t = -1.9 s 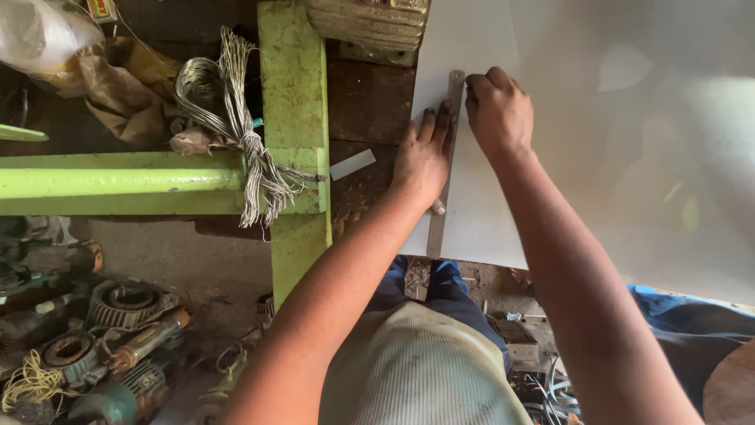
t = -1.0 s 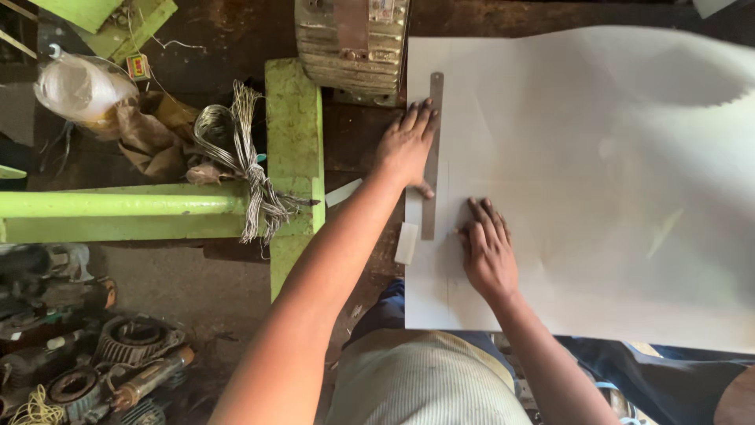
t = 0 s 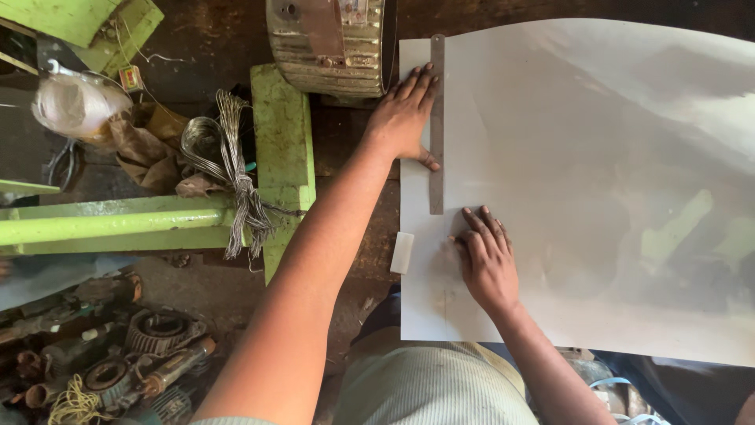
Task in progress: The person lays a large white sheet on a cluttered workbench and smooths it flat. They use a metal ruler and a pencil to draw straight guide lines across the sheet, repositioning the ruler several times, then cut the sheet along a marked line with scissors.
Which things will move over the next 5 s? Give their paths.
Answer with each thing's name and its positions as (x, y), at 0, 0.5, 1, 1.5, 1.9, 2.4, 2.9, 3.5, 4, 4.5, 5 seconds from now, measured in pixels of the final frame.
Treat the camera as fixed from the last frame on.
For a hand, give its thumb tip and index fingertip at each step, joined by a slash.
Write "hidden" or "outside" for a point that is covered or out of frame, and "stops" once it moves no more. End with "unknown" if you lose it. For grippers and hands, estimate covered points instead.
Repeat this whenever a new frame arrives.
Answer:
metal ruler: (438, 124) (440, 125) (438, 123) (437, 124) (438, 123) (439, 124) (444, 126) (446, 130) (398, 106) stops
short pencil: (455, 240) (463, 230) (446, 243) (442, 242) (442, 241) (464, 179) (450, 186) hidden hidden hidden (494, 197)
small white folded strip: (402, 253) (402, 253) (402, 253) (402, 253) (402, 253) (402, 253) (402, 253) (402, 253) (406, 243) (409, 234) (461, 189)
left hand: (432, 173)/(433, 75) (436, 174)/(434, 76) (437, 174)/(433, 74) (437, 174)/(434, 74) (437, 172)/(434, 74) (437, 173)/(433, 76) (437, 174)/(435, 80) (436, 175)/(440, 80) (431, 203)/(411, 174) (397, 232)/(397, 225) (447, 199)/(454, 182)
right hand: (459, 242)/(466, 237) (469, 233)/(469, 227) (446, 246)/(452, 239) (446, 246)/(452, 239) (445, 245)/(452, 238) (471, 187)/(468, 178) (457, 192)/(451, 181) (448, 86)/(444, 83) (482, 214)/(481, 208) (476, 211)/(480, 202) (507, 201)/(500, 194)

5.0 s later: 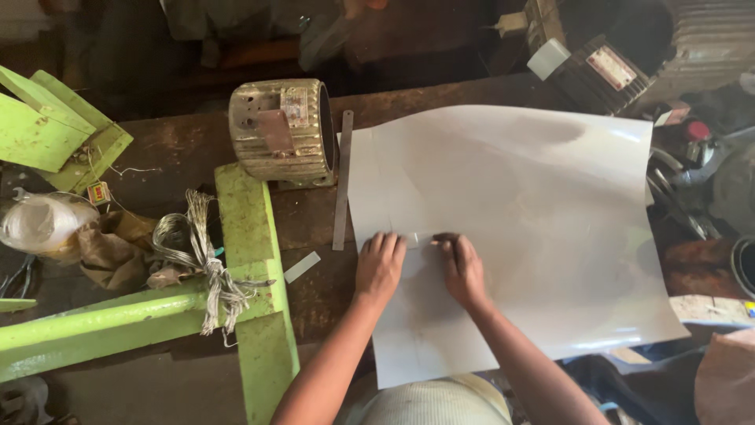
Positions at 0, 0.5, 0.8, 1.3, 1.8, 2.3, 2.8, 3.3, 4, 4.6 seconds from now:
short pencil: (436, 242) (418, 267) (417, 269) (421, 273) (421, 274) (432, 212) (414, 126) (419, 147) (437, 269) (437, 271)
small white folded strip: (408, 240) (408, 192) (410, 148) (399, 137) (398, 136) (399, 135) (400, 132) (398, 135) (409, 224) (408, 205)
left hand: (399, 252)/(402, 237) (413, 219)/(403, 194) (414, 172)/(406, 149) (411, 163)/(396, 139) (411, 164)/(395, 139) (415, 166)/(399, 135) (412, 166)/(403, 131) (411, 164)/(402, 128) (415, 249)/(403, 223) (417, 232)/(403, 204)
right hand: (447, 242)/(441, 239) (423, 269)/(422, 266) (424, 273)/(423, 268) (429, 272)/(426, 268) (430, 272)/(426, 270) (437, 212)/(434, 208) (415, 118)/(419, 117) (420, 141)/(422, 141) (447, 276)/(448, 272) (448, 276)/(448, 273)

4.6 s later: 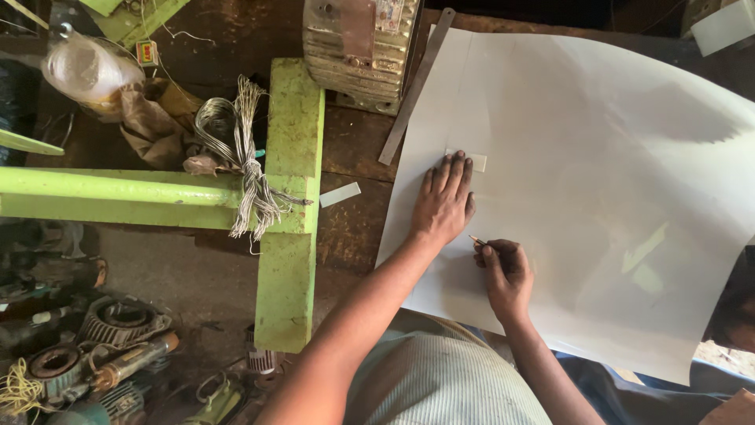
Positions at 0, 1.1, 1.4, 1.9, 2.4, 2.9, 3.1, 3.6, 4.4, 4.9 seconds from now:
short pencil: (478, 241) (496, 163) (494, 160) (485, 216) (497, 276) (495, 282) (501, 313) (498, 316) (460, 272) (490, 258)
small white folded strip: (472, 162) (474, 162) (472, 162) (467, 179) (448, 271) (446, 258) (444, 260) (442, 260) (446, 260) (369, 225)
left hand: (470, 193)/(466, 159) (471, 201)/(476, 159) (470, 200)/(475, 160) (461, 207)/(473, 168) (435, 296)/(446, 268) (434, 288)/(442, 257) (441, 294)/(439, 257) (438, 292)/(439, 258) (435, 280)/(448, 255) (403, 265)/(369, 219)
right hand: (488, 250)/(489, 246) (500, 159)/(501, 154) (499, 156)/(499, 153) (491, 215)/(490, 211) (504, 280)/(504, 275) (513, 286)/(513, 284) (512, 317)/(512, 311) (509, 321)/(509, 314) (464, 276)/(461, 269) (495, 260)/(500, 253)

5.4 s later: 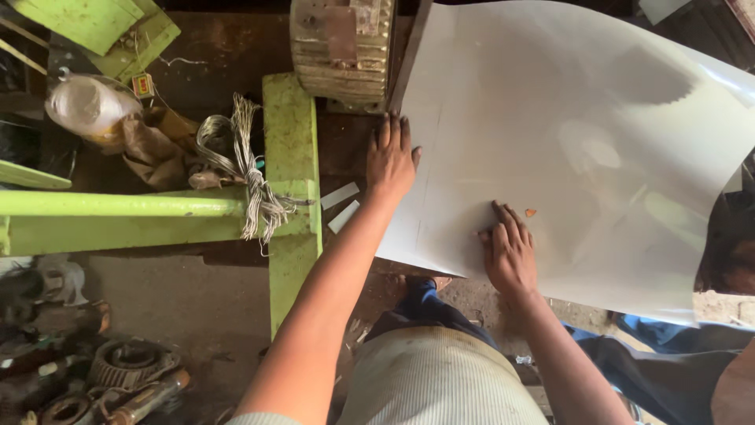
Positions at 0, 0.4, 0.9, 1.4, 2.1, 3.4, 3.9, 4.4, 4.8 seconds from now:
large white sheet: (560, 156) (565, 158) (575, 162) (581, 167) (574, 159) (563, 153) stops
metal ruler: (407, 66) (397, 73) (398, 69) (398, 72) (394, 75) (455, 195) stops
short pencil: (481, 234) (478, 236) (478, 235) (481, 238) (479, 241) (473, 237) (478, 249) stops
left hand: (422, 144)/(405, 110) (403, 156)/(390, 129) (390, 125)/(381, 122) (410, 125)/(376, 117) (382, 130)/(363, 129) (449, 227)/(453, 145) (449, 227)/(453, 145) (451, 234)/(452, 146) (452, 235)/(454, 146)
right hand: (483, 232)/(492, 227) (482, 234)/(491, 232) (480, 235)/(489, 231) (481, 240)/(491, 236) (477, 242)/(491, 236) (453, 273)/(487, 230) (452, 279)/(489, 247) (456, 272)/(490, 248) (456, 273)/(492, 248)

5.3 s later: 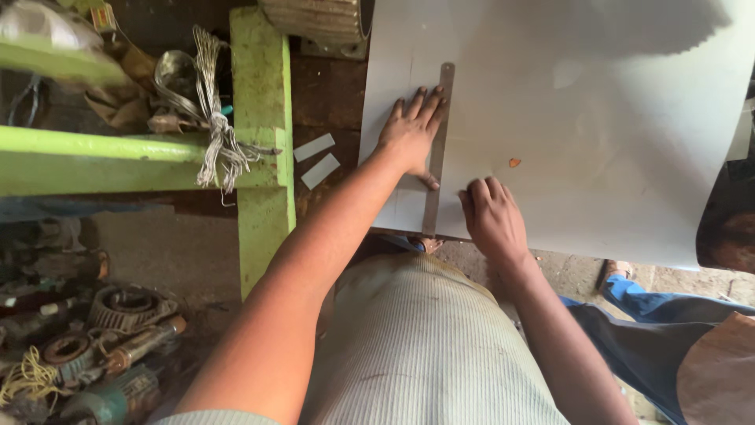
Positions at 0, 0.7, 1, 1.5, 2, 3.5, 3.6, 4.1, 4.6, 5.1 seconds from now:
metal ruler: (439, 150) (435, 145) (435, 142) (433, 139) (452, 60) (457, 57) (456, 57) (455, 55) (451, 64) (446, 62)
short pencil: (462, 192) (448, 168) (457, 79) (446, 140) (437, 195) (439, 194) (439, 194) (449, 188) (463, 93) (469, 109)
left hand: (432, 192)/(441, 98) (429, 196)/(443, 102) (430, 197)/(441, 106) (427, 184)/(434, 95) (443, 119)/(450, 20) (442, 119)/(447, 22) (443, 119)/(447, 21) (442, 122)/(447, 23) (443, 120)/(449, 24) (442, 123)/(454, 31)
right hand: (462, 196)/(472, 194) (448, 171)/(448, 165) (455, 76)/(455, 72) (457, 140)/(463, 127) (440, 198)/(449, 193) (442, 195)/(452, 194) (443, 195)/(452, 193) (449, 192)/(454, 188) (467, 100)/(466, 91) (463, 69)/(462, 69)

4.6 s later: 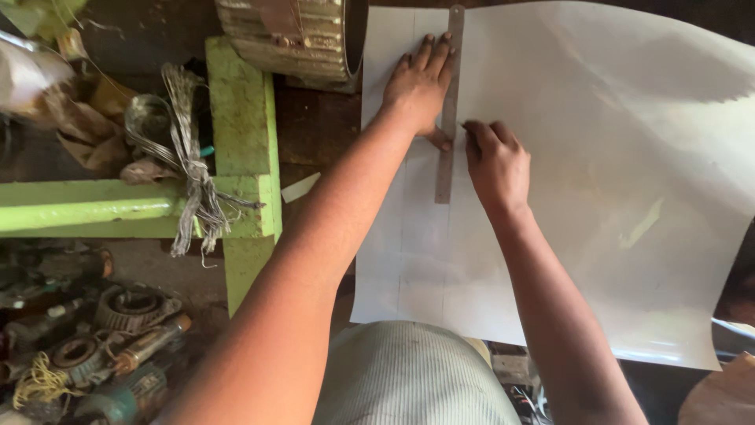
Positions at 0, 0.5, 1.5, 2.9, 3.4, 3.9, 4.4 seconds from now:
metal ruler: (451, 105) (446, 102) (440, 108) (368, 126) stops
short pencil: (465, 128) (471, 147) (486, 189) (430, 244) (432, 250) (426, 256) (423, 258)
small white folded strip: (308, 212) (308, 212) (308, 212) (389, 179) (418, 173) (434, 162) (488, 55)
left hand: (443, 150)/(451, 45) (442, 151)/(457, 50) (434, 149)/(442, 50) (390, 180)/(394, 166) (413, 238)/(422, 215) (436, 199)/(435, 166) (493, 87)/(494, 45)
right hand: (469, 135)/(469, 126) (466, 102)/(464, 101) (495, 198)/(493, 187) (435, 240)/(440, 236) (437, 251)/(440, 244) (431, 255)/(437, 251) (430, 257)/(436, 256)

